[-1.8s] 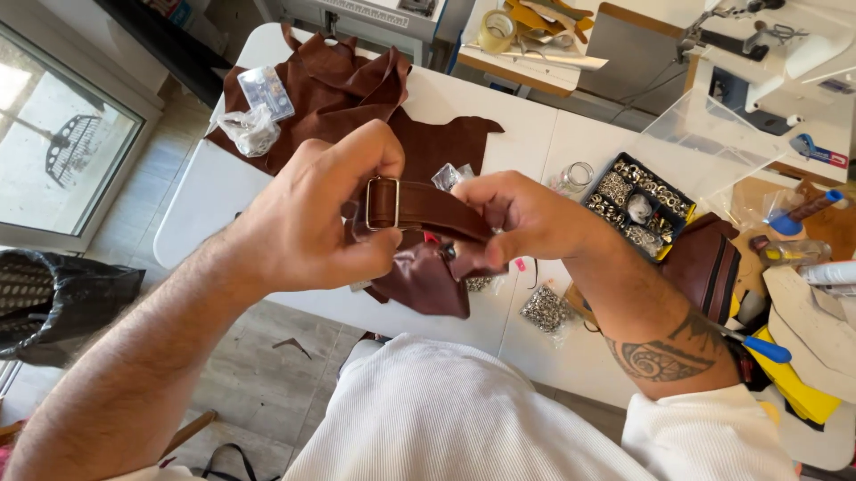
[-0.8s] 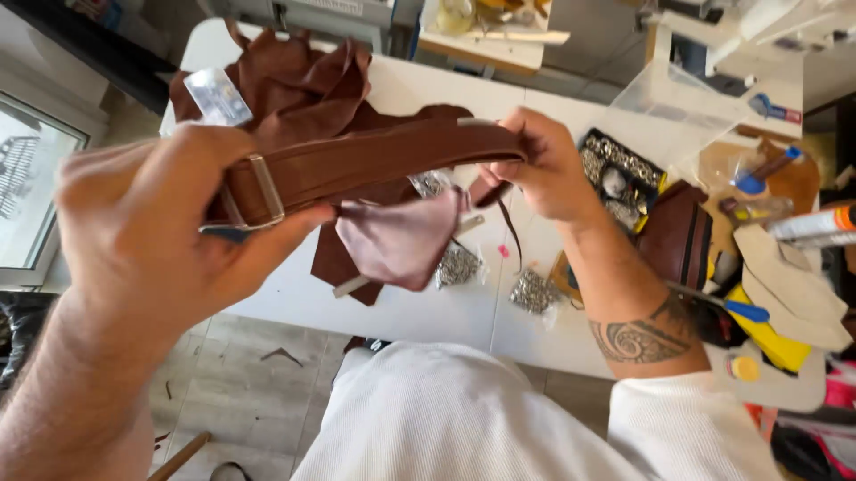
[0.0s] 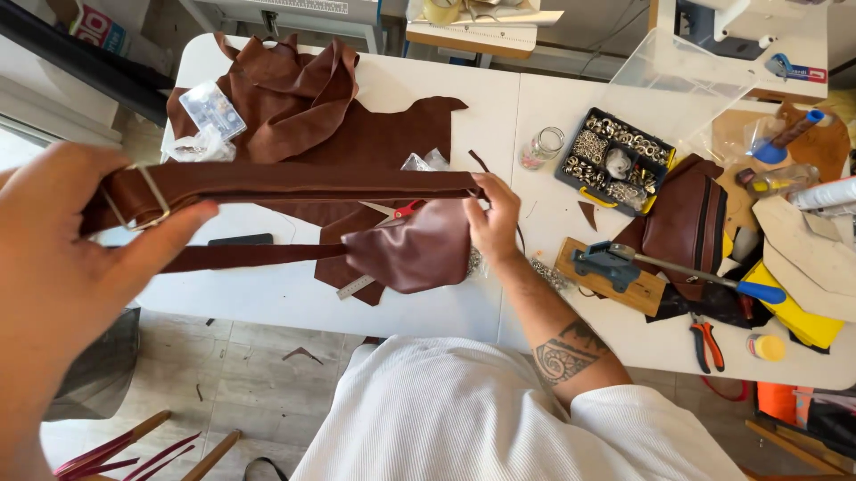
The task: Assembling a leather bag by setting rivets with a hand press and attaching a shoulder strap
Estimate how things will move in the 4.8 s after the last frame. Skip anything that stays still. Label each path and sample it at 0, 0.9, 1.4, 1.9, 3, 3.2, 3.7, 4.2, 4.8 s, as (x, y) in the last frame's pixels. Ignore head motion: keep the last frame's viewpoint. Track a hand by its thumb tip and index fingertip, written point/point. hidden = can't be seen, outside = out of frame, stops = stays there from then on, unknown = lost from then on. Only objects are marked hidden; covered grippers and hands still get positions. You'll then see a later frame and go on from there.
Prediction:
brown leather bag with shoulder strap: (415, 244) (476, 219) (489, 189) (392, 264) (397, 264) (419, 284) (417, 303) (431, 310) (423, 307)
left hand: (215, 217)/(145, 187) (133, 285)/(138, 266) (157, 300)/(157, 283) (298, 309)/(278, 239) (246, 242)/(254, 171) (250, 237)/(254, 226) (303, 278)/(305, 279) (314, 333)/(308, 308) (390, 332)/(381, 333)
right hand: (471, 192)/(463, 179) (577, 120)/(569, 123) (611, 111)/(595, 104) (394, 219)/(371, 228) (432, 234)/(407, 205) (416, 267)/(413, 241) (417, 298)/(420, 278) (498, 350)/(497, 347) (493, 266)/(501, 267)

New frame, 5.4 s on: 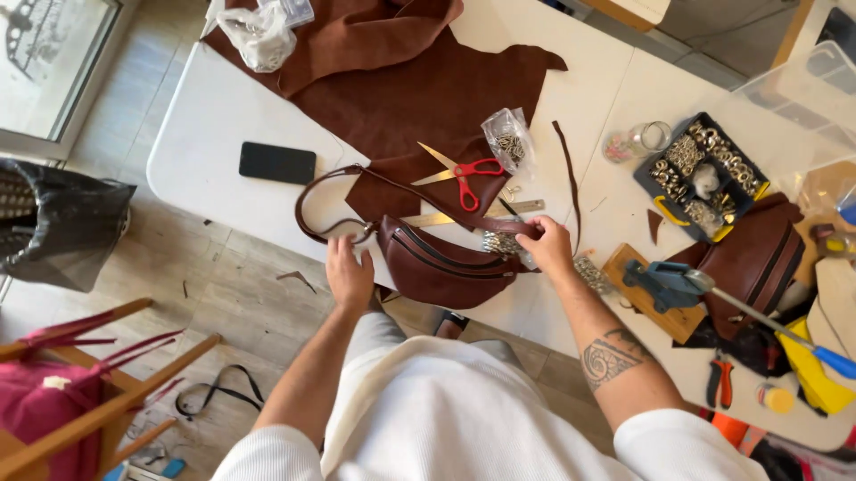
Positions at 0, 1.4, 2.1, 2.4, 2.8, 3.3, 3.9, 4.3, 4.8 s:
brown leather bag with shoulder strap: (441, 267) (444, 231) (450, 244) (449, 243) (445, 239) (439, 235) (444, 239) stops
left hand: (365, 251)/(354, 235) (412, 162)/(419, 154) (440, 203)/(442, 176) (439, 206)/(439, 178) (437, 204)/(421, 187) (434, 191)/(409, 178) (440, 198)/(448, 161) (434, 202)/(456, 172) (401, 197)/(420, 185)
right hand: (518, 236)/(528, 221) (433, 186)/(448, 155) (444, 204)/(456, 171) (446, 204)/(455, 177) (445, 200)/(451, 180) (439, 198)/(446, 179) (436, 207)/(444, 175) (442, 223)/(452, 195) (463, 223)/(472, 197)

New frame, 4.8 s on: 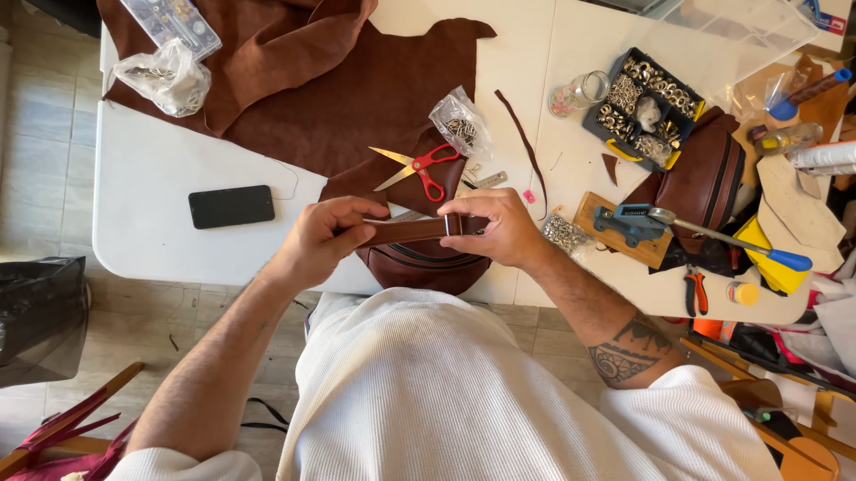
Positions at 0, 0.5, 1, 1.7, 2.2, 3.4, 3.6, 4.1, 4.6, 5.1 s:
brown leather bag with shoulder strap: (425, 263) (426, 260) (415, 263) (434, 266) (417, 244) (398, 228) (386, 217) (405, 218) (411, 155) (447, 218)
left hand: (370, 231)/(385, 214) (294, 240)/(308, 223) (406, 229)/(423, 217) (431, 266)/(431, 268) (424, 271)/(420, 267) (197, 139)/(215, 121) (204, 164)/(221, 148) (400, 189)/(411, 135) (348, 177)/(356, 154) (348, 222)/(360, 198)
right hand: (437, 242)/(438, 214) (469, 235)/(466, 209) (448, 256)/(438, 224) (465, 287)/(454, 252) (447, 284)/(449, 247) (504, 199)/(487, 180) (522, 193)/(509, 176) (487, 159)/(471, 135) (611, 150)/(610, 120) outside

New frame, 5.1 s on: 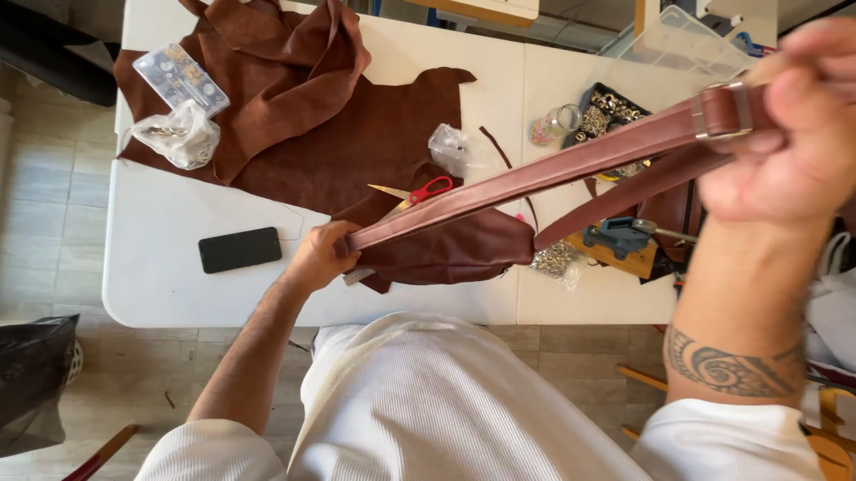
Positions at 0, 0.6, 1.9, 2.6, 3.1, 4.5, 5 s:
brown leather bag with shoulder strap: (448, 244) (399, 229) (376, 282) (366, 278) (368, 279) (367, 266) (381, 269)
left hand: (352, 258)/(362, 235) (334, 311)/(328, 296) (433, 243)/(440, 232) (440, 258)/(435, 240) (436, 254)/(433, 237) (368, 223)/(370, 209) (360, 222)/(368, 202)
right hand: (785, 77)/(786, 56) (651, 176)/(651, 161) (485, 262)/(485, 244) (440, 254)/(439, 231) (447, 255)/(443, 230) (453, 248)/(458, 231) (486, 244)/(492, 231)

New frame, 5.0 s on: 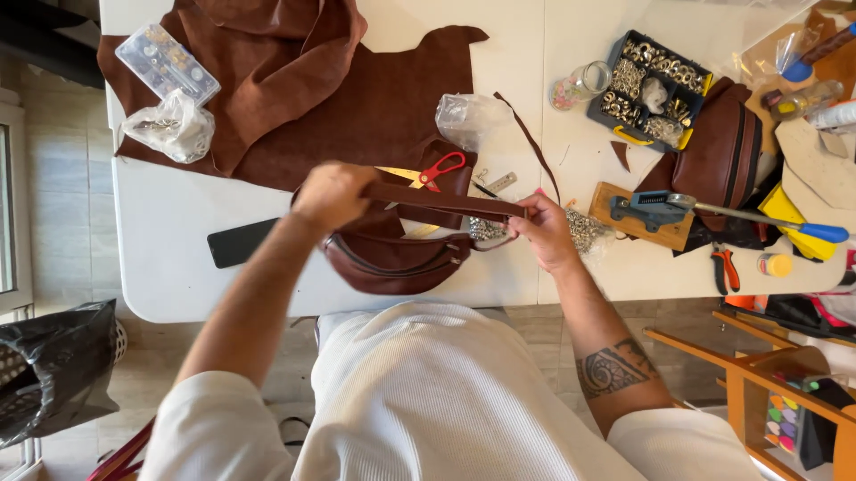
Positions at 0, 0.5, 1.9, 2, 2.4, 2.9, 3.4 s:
brown leather bag with shoulder strap: (392, 254) (372, 236) (376, 214) (375, 214) (374, 214) (380, 217) (373, 215)
left hand: (367, 204)/(375, 182) (254, 196)/(262, 186) (285, 186)/(271, 168) (281, 189)/(269, 170) (355, 187)/(351, 141) (374, 157)/(377, 156) (300, 158)/(319, 138)
right hand: (504, 224)/(510, 208) (583, 215)/(593, 200) (511, 184)/(527, 172) (502, 195)/(516, 175) (484, 201)/(489, 183) (498, 210)/(502, 196) (502, 207)/(508, 194)

